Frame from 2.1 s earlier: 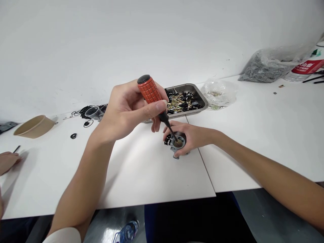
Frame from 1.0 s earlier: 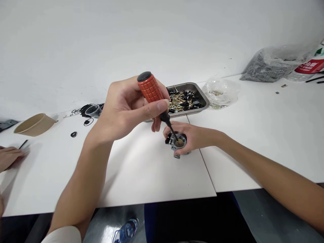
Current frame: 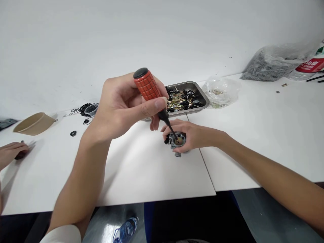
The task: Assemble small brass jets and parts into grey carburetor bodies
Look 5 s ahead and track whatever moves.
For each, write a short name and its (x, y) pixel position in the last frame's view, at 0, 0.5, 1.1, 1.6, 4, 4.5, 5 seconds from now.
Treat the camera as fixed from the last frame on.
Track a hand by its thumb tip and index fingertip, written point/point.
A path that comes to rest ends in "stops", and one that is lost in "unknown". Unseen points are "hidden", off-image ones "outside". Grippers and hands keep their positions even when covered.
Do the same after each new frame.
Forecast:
red-handled screwdriver: (155, 102) (155, 101) (160, 104) (163, 106) hidden hidden hidden
left hand: (165, 106)/(169, 99) (166, 104)/(167, 99) (170, 107)/(171, 104) (173, 110)/(175, 104) unknown
right hand: (175, 150)/(166, 142) (174, 150)/(165, 140) (174, 149)/(166, 141) (173, 149)/(166, 142) (174, 130)/(170, 139) (170, 127)/(170, 138) (173, 155)/(172, 134)

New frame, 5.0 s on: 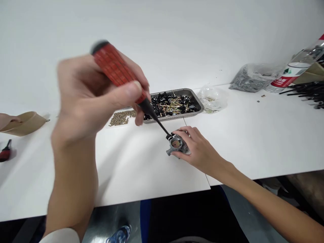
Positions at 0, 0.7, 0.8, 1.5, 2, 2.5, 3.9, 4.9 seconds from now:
red-handled screwdriver: (134, 90) (170, 114) (168, 113) (156, 102) (156, 97) (150, 92) (124, 80) (122, 80)
left hand: (139, 94)/(142, 82) (178, 117)/(179, 111) (177, 116)/(178, 110) (164, 108)/(165, 102) (162, 102)/(166, 97) (160, 92)/(166, 87) (141, 83)/(147, 80) (137, 81)/(140, 79)
right hand: (174, 153)/(174, 134) (180, 144)/(180, 145) (181, 142)/(179, 143) (175, 143)/(175, 145) (175, 142)/(177, 144) (174, 154)/(173, 135) (186, 147)/(179, 148) (174, 139)/(180, 142)

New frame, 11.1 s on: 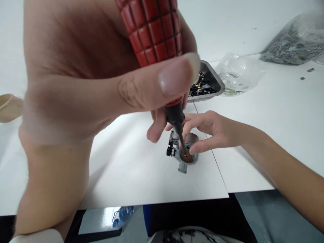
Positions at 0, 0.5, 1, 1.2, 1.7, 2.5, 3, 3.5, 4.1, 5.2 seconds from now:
right hand: (191, 156)/(183, 147) (185, 151)/(169, 142) (183, 152)/(167, 141) (184, 155)/(168, 141) (182, 153)/(166, 141) stops

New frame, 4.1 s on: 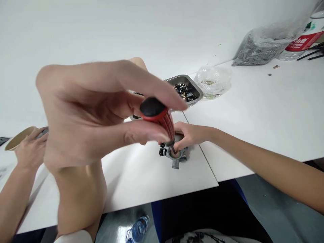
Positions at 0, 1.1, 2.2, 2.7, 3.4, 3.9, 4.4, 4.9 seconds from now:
red-handled screwdriver: (163, 125) (158, 117) (162, 118) (162, 116) (139, 113) (162, 119) (167, 122) (168, 123)
grey carburetor body with brass plate: (175, 150) (175, 149) (176, 151) (175, 150) (173, 149) (175, 144) (178, 140) (271, 91)
right hand: (171, 150)/(159, 143) (172, 150)/(160, 144) (174, 151)/(160, 145) (173, 152)/(160, 146) (169, 153)/(160, 146) (174, 167)/(164, 144) (178, 156)/(176, 149) (277, 88)/(281, 85)

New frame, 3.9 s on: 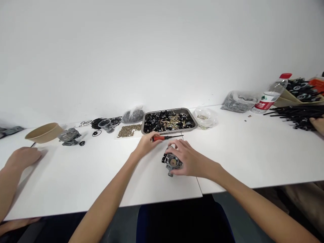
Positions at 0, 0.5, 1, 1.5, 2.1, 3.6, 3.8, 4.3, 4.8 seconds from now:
grey carburetor body with brass plate: (173, 161) (175, 158) (249, 132) (261, 131) stops
grey carburetor body: (70, 136) (70, 136) (70, 136) (70, 136) (68, 139) (69, 143) (98, 146) (173, 153) (174, 152)
left hand: (162, 140)/(160, 137) (163, 144)/(163, 141) (163, 145)/(163, 144) (162, 142)/(161, 142) (88, 124)/(83, 119) (70, 139)/(63, 138) (100, 142)/(96, 136) (181, 145)/(179, 140) (177, 146)/(177, 140)
right hand: (172, 172)/(167, 154) (175, 165)/(175, 159) (246, 131)/(248, 129) unknown

